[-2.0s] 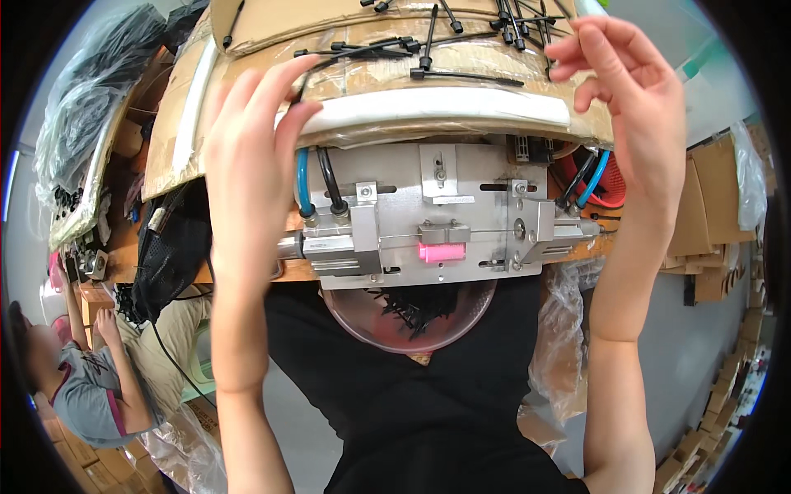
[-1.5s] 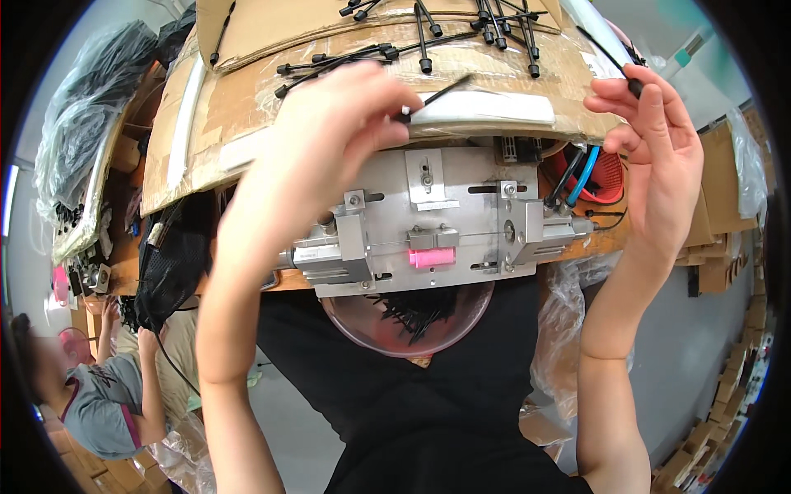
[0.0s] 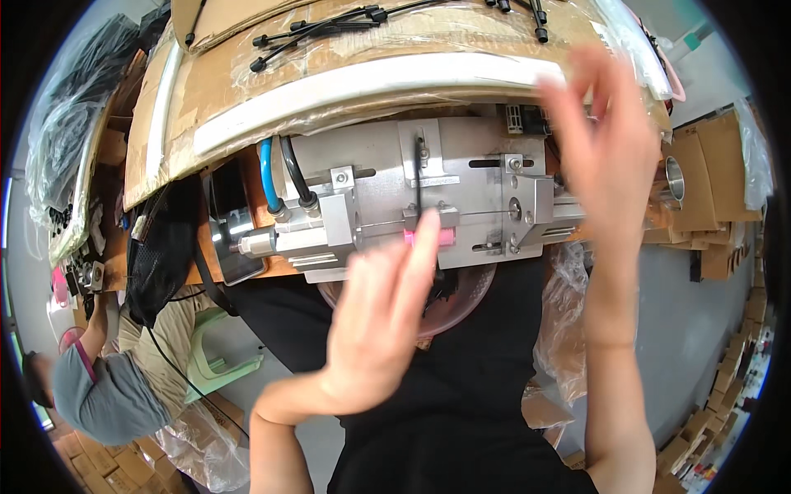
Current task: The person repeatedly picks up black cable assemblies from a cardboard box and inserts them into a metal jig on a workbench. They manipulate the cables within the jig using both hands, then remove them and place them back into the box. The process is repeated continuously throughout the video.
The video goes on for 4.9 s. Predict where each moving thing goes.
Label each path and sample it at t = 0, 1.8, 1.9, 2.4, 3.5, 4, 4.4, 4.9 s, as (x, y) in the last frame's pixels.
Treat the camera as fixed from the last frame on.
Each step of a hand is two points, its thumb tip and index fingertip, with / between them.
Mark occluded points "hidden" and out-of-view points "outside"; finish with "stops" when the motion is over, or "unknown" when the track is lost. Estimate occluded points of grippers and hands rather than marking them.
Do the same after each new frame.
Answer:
black plastic wand: hidden (427, 218) (437, 240) hidden hidden hidden hidden hidden
black plastic wand: hidden hidden (462, 241) (437, 239) hidden hidden hidden hidden
black plastic wand: hidden hidden hidden hidden hidden (435, 233) (439, 254) hidden
black plastic wand: hidden hidden hidden hidden (486, 39) (486, 39) (486, 39) outside
black plastic wand: hidden hidden hidden hidden (473, 6) (473, 6) (473, 6) (462, 22)
left hand: (404, 284)/(429, 213) (434, 290)/(432, 226) (420, 286)/(406, 210) (413, 143)/(443, 68) (424, 291)/(439, 233) (395, 310)/(403, 242) (430, 23)/outside (422, 80)/(446, 51)
right hand: (534, 93)/(564, 63) (526, 272)/(546, 225) (456, 296)/(458, 250) (453, 288)/(451, 224) unknown

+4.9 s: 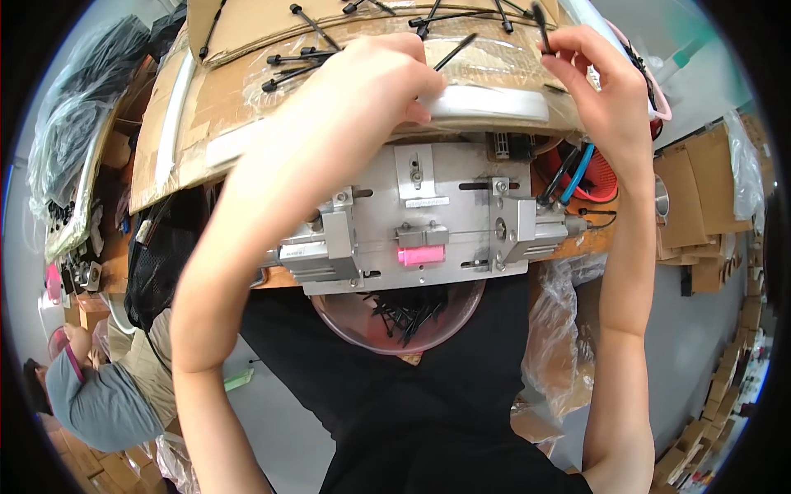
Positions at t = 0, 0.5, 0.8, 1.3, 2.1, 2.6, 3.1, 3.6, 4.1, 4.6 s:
black plastic wand: (541, 27) (650, 111) (496, 249) (427, 250) hidden hidden hidden hidden hidden hidden
black plastic wand: (451, 56) (424, 232) (421, 234) hidden hidden hidden hidden hidden hidden hidden
bunch of black wands: (300, 63) (300, 63) (300, 63) (300, 63) (314, 90) (314, 101) (311, 101) (288, 102) (342, 81) (318, 87)
black plastic wand: hidden hidden hidden hidden hidden hidden hidden (251, 53) (235, 53) (232, 56)
black plastic wand: hidden hidden hidden (309, 36) (309, 36) (297, 36) (288, 43) stops
left hand: (414, 109)/(436, 81) (441, 300)/(431, 250) (432, 302)/(422, 251) (388, 320)/(369, 265) (283, 109)/(288, 87) (280, 41)/(284, 26) (279, 114)/(279, 100) (242, 98)/(250, 95) (234, 94)/(241, 92) (228, 98)/(236, 92)
right hand: (551, 63)/(552, 47) (615, 164)/(629, 130) (480, 285)/(491, 242) (428, 307)/(422, 260) (418, 42)/(418, 33) (390, 73)/(385, 56) (394, 72)/(393, 57) (306, 96)/(299, 80) (367, 33)/(365, 23) (335, 87)/(333, 79)

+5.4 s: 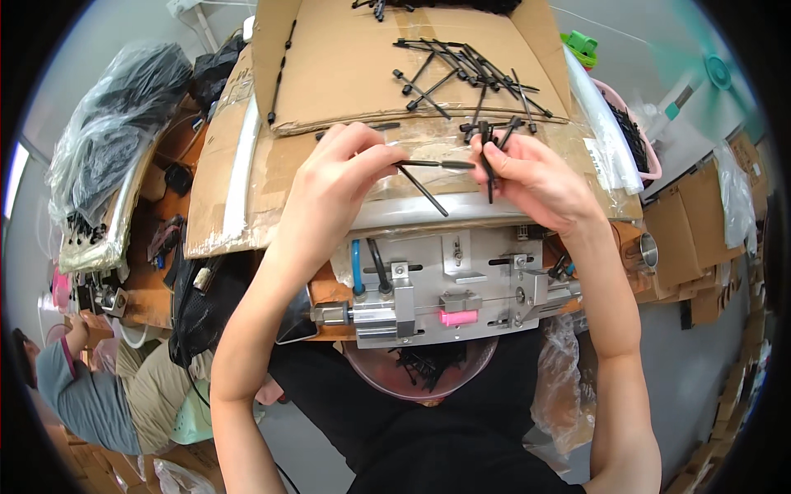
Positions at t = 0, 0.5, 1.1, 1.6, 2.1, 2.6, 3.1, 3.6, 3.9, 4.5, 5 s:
bunch of black wands: (491, 151) (627, 110) hidden hidden hidden hidden hidden hidden hidden hidden hidden
black plastic wand: (433, 163) (400, 75) (454, 216) (456, 306) (456, 296) hidden hidden hidden hidden hidden hidden
black plastic wand: (373, 127) (373, 127) (373, 127) (373, 127) (373, 127) (373, 127) (363, 146) (365, 178) (357, 182) (454, 305) (457, 297)
black plastic wand: hidden hidden hidden hidden hidden hidden hidden hidden hidden (622, 131) (614, 224)
left hand: (384, 172)/(396, 155) (390, 106)/(394, 73) (439, 287)/(438, 270) (440, 360)/(457, 335) (456, 349)/(462, 307) (439, 329)/(464, 287) (326, 161)/(328, 150) (328, 220)/(339, 204) (317, 223)/(329, 211) (442, 366)/(457, 323) (447, 355)/(461, 309)
right hand: (480, 146)/(467, 152) (622, 100)/(611, 107) (530, 155)/(481, 151) (495, 275)/(484, 242) (580, 281)/(566, 272) (579, 161)/(556, 148) (441, 100)/(424, 86) (399, 138)/(398, 125) (387, 95)/(381, 85) (668, 165)/(630, 136) (600, 285)/(612, 265)

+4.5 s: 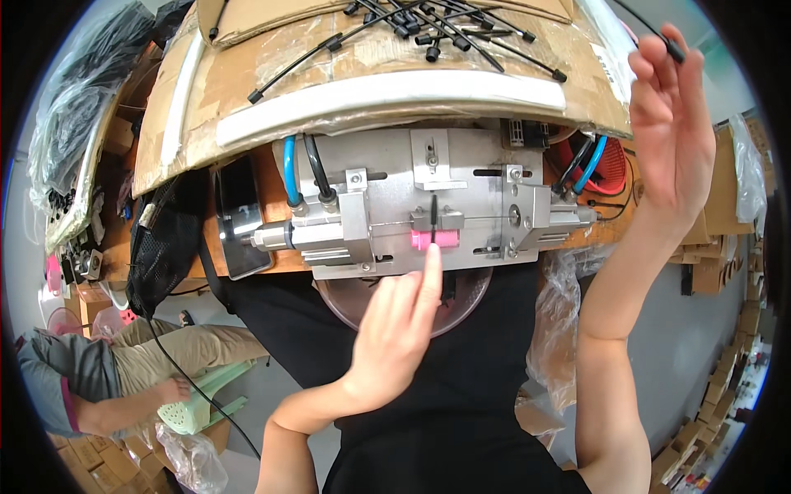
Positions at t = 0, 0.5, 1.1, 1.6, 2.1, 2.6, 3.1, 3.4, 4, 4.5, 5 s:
black plastic wand: (643, 22) (645, 124) (439, 235) hidden hidden hidden hidden hidden hidden hidden hidden
black plastic wand: (294, 64) (294, 64) (295, 58) (442, 218) (446, 233) hidden hidden hidden hidden hidden hidden
black plastic wand: (367, 25) (367, 25) (367, 25) (367, 25) (367, 25) (331, 56) (445, 216) (446, 241) hidden hidden hidden
black plastic wand: hidden hidden hidden hidden hidden hidden (644, 86) (486, 233) (438, 233) hidden hidden
black plastic wand: hidden hidden hidden hidden hidden hidden hidden hidden hidden (614, 60) (501, 236)
left hand: (419, 303)/(435, 247) (428, 290)/(443, 231) (255, 102)/(272, 84) (429, 290)/(446, 237) (393, 164)/(420, 113) (317, 134)/(331, 72) (430, 288)/(451, 229) (414, 168)/(467, 111) (342, 54)/(368, 36) (444, 288)/(439, 238) (445, 293)/(434, 234)
right hand: (703, 73)/(653, 31) (628, 204)/(643, 180) (438, 287)/(437, 239) (518, 259)/(530, 226) (524, 133)/(536, 115) outside (662, 160)/(646, 126) (474, 289)/(486, 239) (504, 230)/(505, 191) (625, 59)/(602, 43) (485, 279)/(502, 233)

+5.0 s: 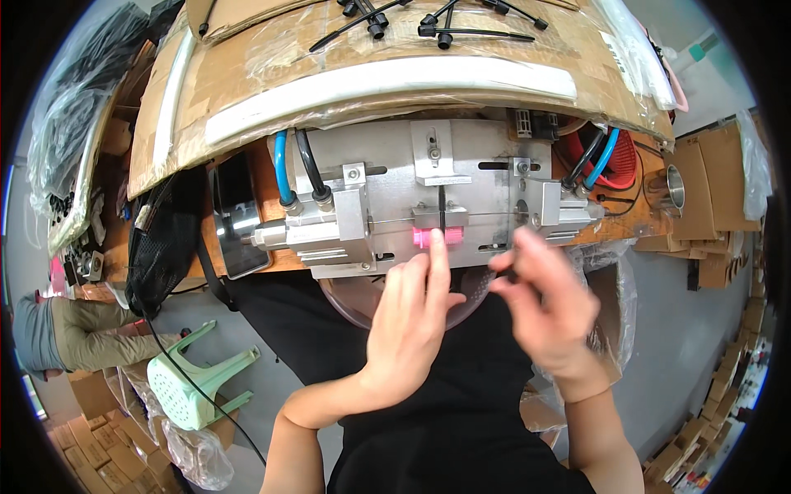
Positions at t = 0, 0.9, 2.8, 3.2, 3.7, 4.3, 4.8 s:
black plastic wand: hidden outside (455, 235) hidden hidden hidden hidden
black plastic wand: hidden hidden (354, 75) (445, 215) (452, 232) hidden hidden
black plastic wand: hidden hidden hidden (619, 6) (486, 227) (444, 235) (444, 235)
left hand: (450, 292)/(438, 232) (426, 26)/(438, 15) (387, 96)/(350, 72) (428, 294)/(447, 238) (412, 132)/(441, 87) (369, 37)/(357, 27) (345, 45)/(353, 30)
right hand: (493, 280)/(512, 233) outside (504, 49)/(510, 29) (626, 22)/(607, 4) (468, 287)/(485, 238) (460, 267)/(471, 198) (442, 47)/(452, 20)

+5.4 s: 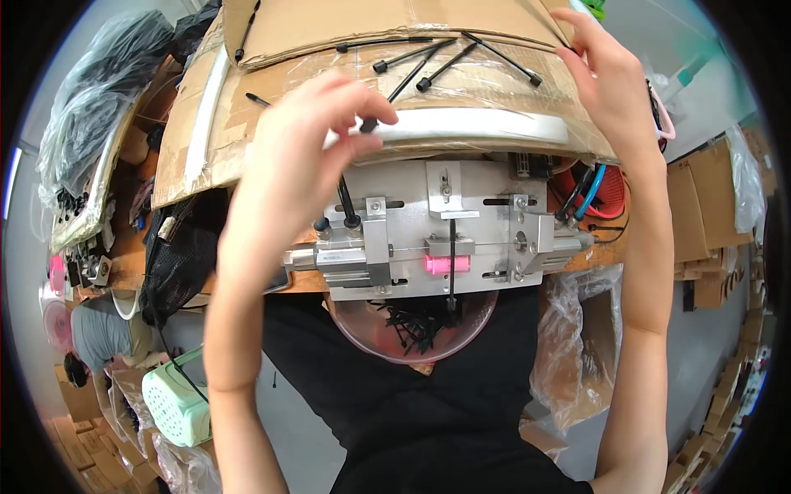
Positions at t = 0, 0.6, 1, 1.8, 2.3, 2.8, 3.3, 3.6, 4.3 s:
black plastic wand: (402, 86) (448, 245) (445, 248) hidden hidden hidden hidden hidden hidden
black plastic wand: (552, 25) (637, 132) (505, 255) hidden hidden hidden hidden hidden hidden
black plastic wand: (412, 53) (412, 53) (412, 53) (420, 60) (442, 246) (450, 244) hidden hidden hidden
black plastic wand: (502, 56) (502, 56) (502, 56) (501, 54) (602, 88) (590, 181) (451, 262) (445, 260) hidden
black plastic wand: hidden hidden hidden hidden (330, 86) (330, 86) (336, 91) (353, 94) (452, 242)
black plastic wand: (447, 65) (447, 65) (447, 65) (447, 65) (447, 65) (447, 65) (447, 65) (447, 65) (595, 91)
left hand: (362, 147)/(383, 112) (435, 311)/(454, 263) (432, 323)/(448, 268) (396, 94)/(405, 73) (434, 318)/(449, 265) (433, 315)/(451, 260) (292, 99)/(306, 83) (310, 106)/(314, 92) (455, 311)/(456, 260)
right hand: (565, 38)/(561, 24) (639, 184)/(638, 158) (485, 309)/(500, 263) (534, 67)/(529, 37) (628, 128)/(610, 95) (563, 255)/(579, 236) (445, 310)/(452, 266) (480, 227)/(470, 189) (621, 133)/(603, 103)

